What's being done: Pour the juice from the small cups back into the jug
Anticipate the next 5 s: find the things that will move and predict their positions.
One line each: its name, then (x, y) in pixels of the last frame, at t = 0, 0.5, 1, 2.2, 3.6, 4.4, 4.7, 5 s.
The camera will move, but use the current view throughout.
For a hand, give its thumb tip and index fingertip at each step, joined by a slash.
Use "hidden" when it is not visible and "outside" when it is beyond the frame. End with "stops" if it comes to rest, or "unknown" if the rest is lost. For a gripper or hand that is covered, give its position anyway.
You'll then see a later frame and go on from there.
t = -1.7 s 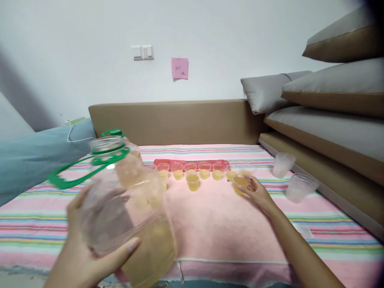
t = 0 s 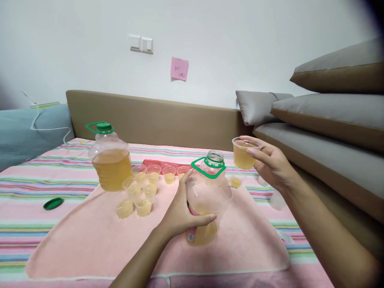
small clear plastic cup: (245, 153) (233, 154) (234, 154) (235, 150) (235, 146) (234, 144) stops
right hand: (244, 148)/(240, 140) (229, 153)/(227, 140) (230, 156)/(227, 142) (232, 158)/(224, 140) (233, 159)/(223, 139) (234, 160)/(221, 140) (234, 160)/(218, 140) (231, 161)/(213, 141)

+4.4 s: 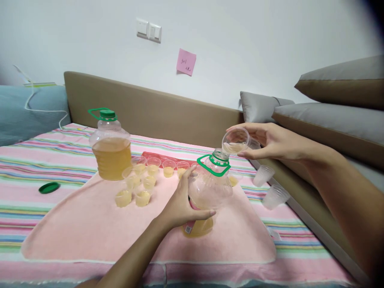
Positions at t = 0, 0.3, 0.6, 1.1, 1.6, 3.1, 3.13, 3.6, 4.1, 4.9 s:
small clear plastic cup: (240, 142) (240, 142) (238, 142) (236, 141) (230, 135) (235, 132) (235, 132) (234, 133) stops
right hand: (240, 158)/(228, 137) (239, 157)/(225, 137) (237, 157)/(220, 138) (236, 156)/(217, 139) (232, 153)/(218, 140) (235, 146)/(227, 130) (235, 146)/(226, 130) (235, 140)/(223, 128) (235, 132)/(235, 117) (238, 133)/(256, 113)

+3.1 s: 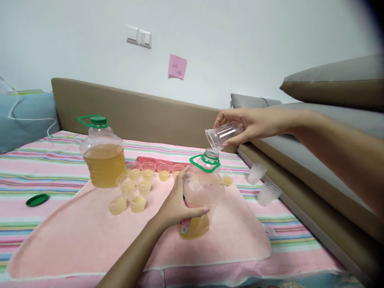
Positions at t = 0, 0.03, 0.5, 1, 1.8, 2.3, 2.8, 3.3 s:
right hand: (224, 149)/(217, 133) (223, 148)/(216, 134) (224, 143)/(213, 131) (223, 136)/(224, 121) (226, 137)/(242, 116) (225, 138)/(237, 111) (223, 137)/(226, 118) (222, 135)/(222, 115)

